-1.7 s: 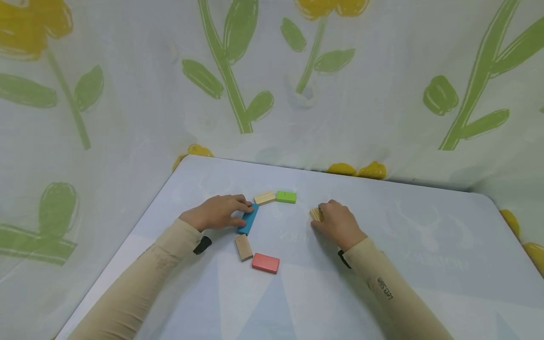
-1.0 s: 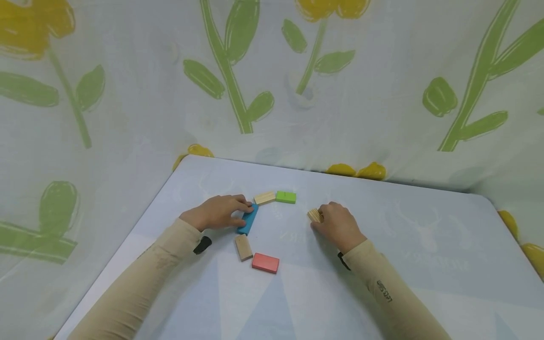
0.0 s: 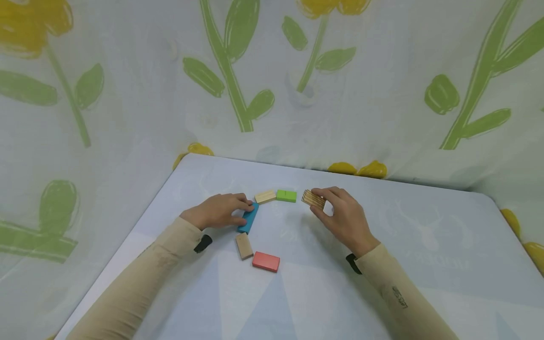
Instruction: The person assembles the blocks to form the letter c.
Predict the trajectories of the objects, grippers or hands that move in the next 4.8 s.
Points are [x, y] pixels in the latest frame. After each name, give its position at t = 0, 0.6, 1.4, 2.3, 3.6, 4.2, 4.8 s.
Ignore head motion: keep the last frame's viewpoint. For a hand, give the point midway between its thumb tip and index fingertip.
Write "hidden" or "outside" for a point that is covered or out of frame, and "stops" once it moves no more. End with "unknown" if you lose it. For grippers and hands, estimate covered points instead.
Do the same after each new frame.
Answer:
striped wooden block: [313, 198] [313, 199] [307, 212] [300, 241] [293, 256] stops
right hand: [311, 202] [310, 203] [305, 215] [297, 245] [293, 259] [290, 262] [294, 256]

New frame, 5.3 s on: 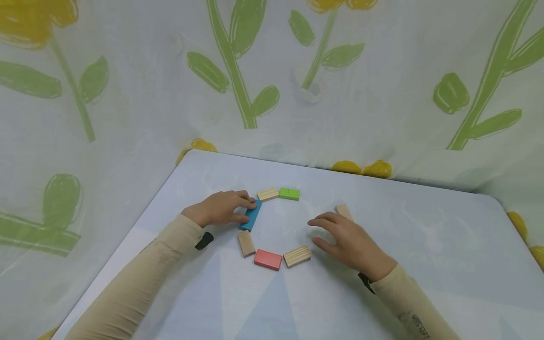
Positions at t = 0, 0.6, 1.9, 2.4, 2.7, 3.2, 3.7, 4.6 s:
plain pale wooden block: [343, 211] [343, 211] [343, 212] [340, 209] [337, 204] [330, 199] [320, 195] [308, 200]
right hand: [311, 235] [335, 206] [340, 211] [337, 207] [335, 203] [328, 197] [316, 193] [304, 198]

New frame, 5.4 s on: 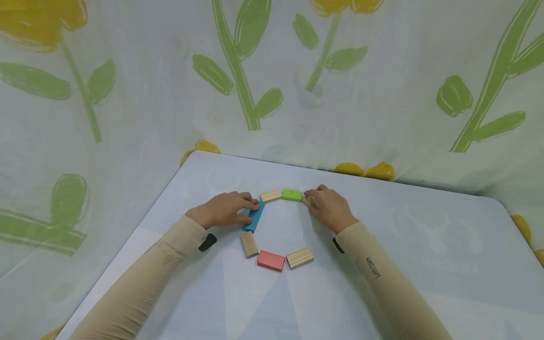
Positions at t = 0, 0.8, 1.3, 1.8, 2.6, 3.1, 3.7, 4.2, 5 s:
right hand: [306, 202] [305, 202] [305, 202] [309, 197] [333, 189] [345, 202] [346, 219] [346, 233] [346, 233]

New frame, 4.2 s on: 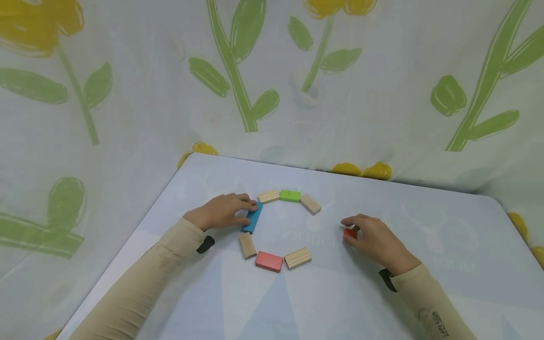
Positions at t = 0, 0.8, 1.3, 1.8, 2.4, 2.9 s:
small red cube: [350, 234] [347, 230] [333, 228] [314, 233] [312, 236] [311, 238]
right hand: [343, 233] [343, 233] [327, 232] [310, 237] [309, 239] [309, 243]

